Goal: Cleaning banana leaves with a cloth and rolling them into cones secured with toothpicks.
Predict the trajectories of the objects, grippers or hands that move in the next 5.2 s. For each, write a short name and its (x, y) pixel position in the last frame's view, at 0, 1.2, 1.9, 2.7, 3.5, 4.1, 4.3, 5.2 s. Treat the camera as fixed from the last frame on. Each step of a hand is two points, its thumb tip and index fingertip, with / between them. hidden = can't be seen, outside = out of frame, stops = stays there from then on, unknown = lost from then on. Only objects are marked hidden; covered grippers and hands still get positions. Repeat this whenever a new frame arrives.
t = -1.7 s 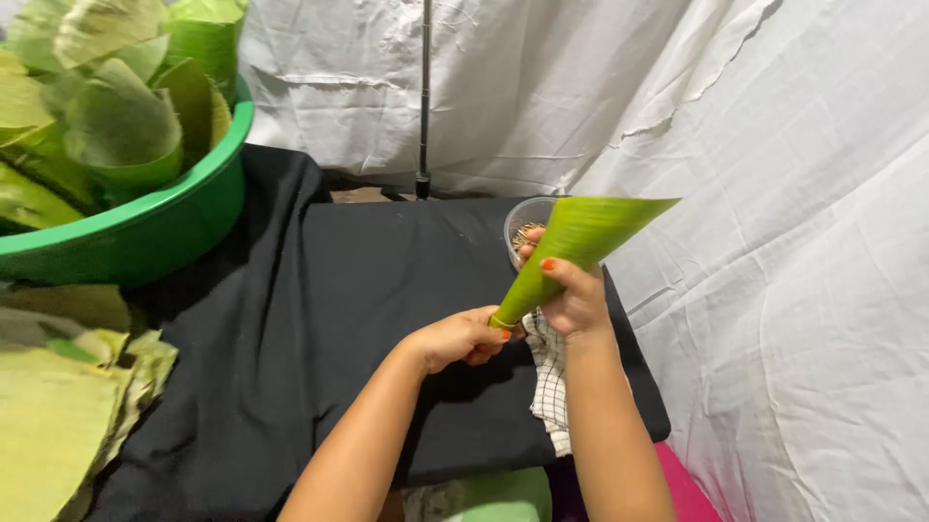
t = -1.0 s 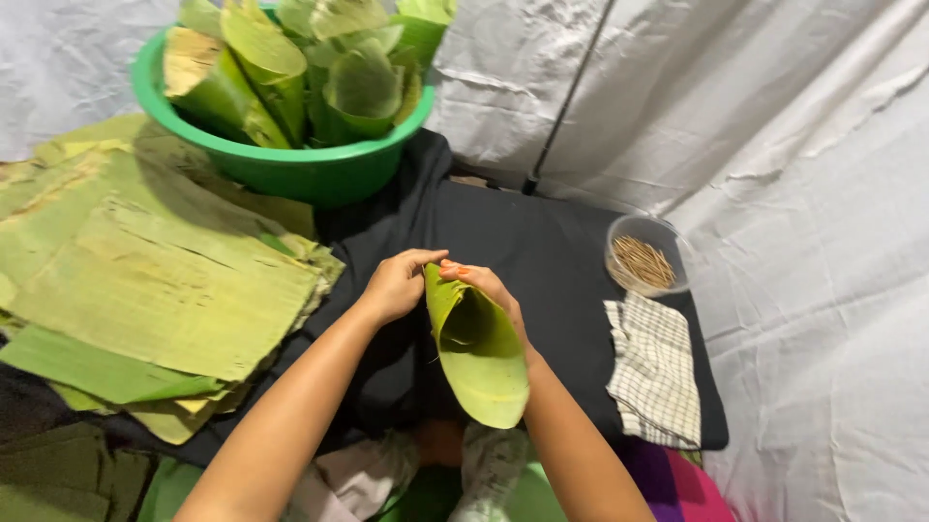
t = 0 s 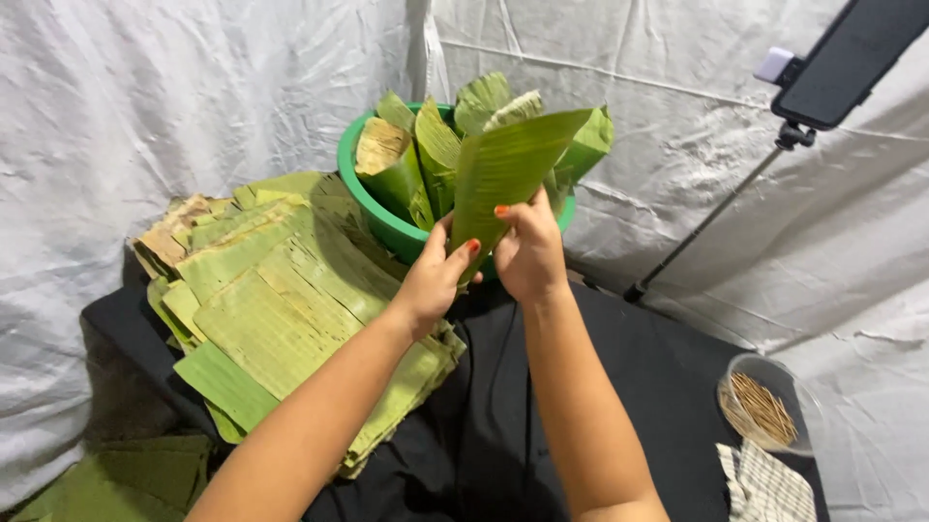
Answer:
rolled banana leaf cone: (501, 186) (475, 136) (483, 127) (478, 134) (482, 163) stops
flat pale banana leaf piece: (287, 341) (287, 341) (287, 341) (287, 341) (287, 341) (287, 341) (287, 341) (344, 345)
left hand: (478, 239)/(469, 213) (457, 155)/(439, 120) (448, 171)/(458, 154) (455, 206)/(460, 208) (421, 166)/(422, 149) (228, 219)/(242, 215) (236, 285)/(228, 271) (223, 371)/(224, 350)
right hand: (496, 216)/(514, 166) (465, 165)/(513, 112) (461, 170)/(473, 133) (474, 170)/(474, 126) (472, 154)/(459, 123) (405, 258)/(404, 223) (338, 368)/(329, 333) (436, 405)/(429, 394)

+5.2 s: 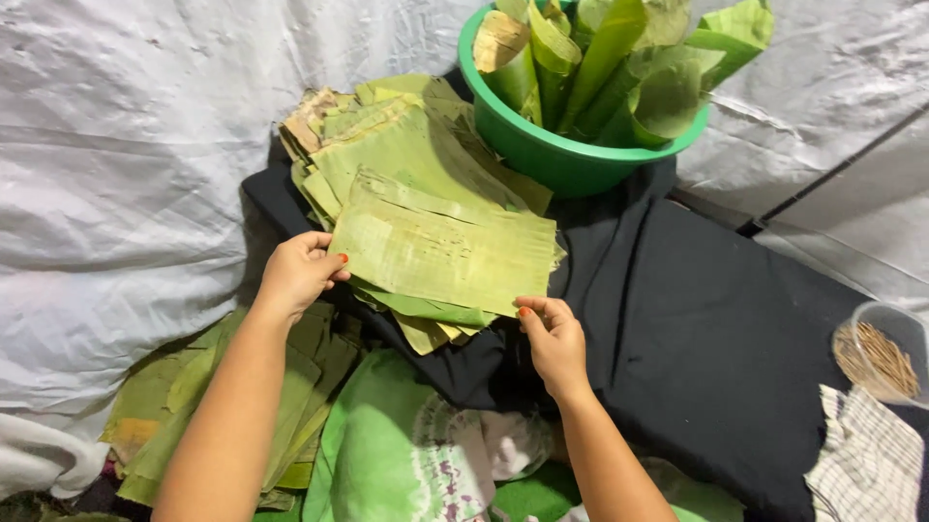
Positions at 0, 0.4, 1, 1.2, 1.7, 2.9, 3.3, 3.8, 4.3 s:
flat pale banana leaf piece: (444, 249) (494, 260) (711, 330) (765, 368) (797, 404) outside stops
white checkered cloth: (868, 464) (868, 464) (868, 464) (868, 464) (868, 464) (868, 464) (856, 482) (832, 382) (707, 367)
left hand: (342, 260)/(340, 244) (383, 270)/(379, 251) (547, 311)/(549, 287) (584, 329)/(586, 307) (597, 345)/(607, 326) (608, 358)/(605, 324) (606, 349)/(606, 336) (616, 356)/(624, 334) (617, 354)/(623, 335)
right hand: (524, 313)/(517, 303) (576, 329)/(573, 307) (740, 404)/(749, 377) (784, 439)/(792, 411) (779, 446)/(786, 428) (874, 493)/(894, 485) (837, 484)/(858, 483) (849, 407)/(870, 406) (687, 379)/(696, 350)

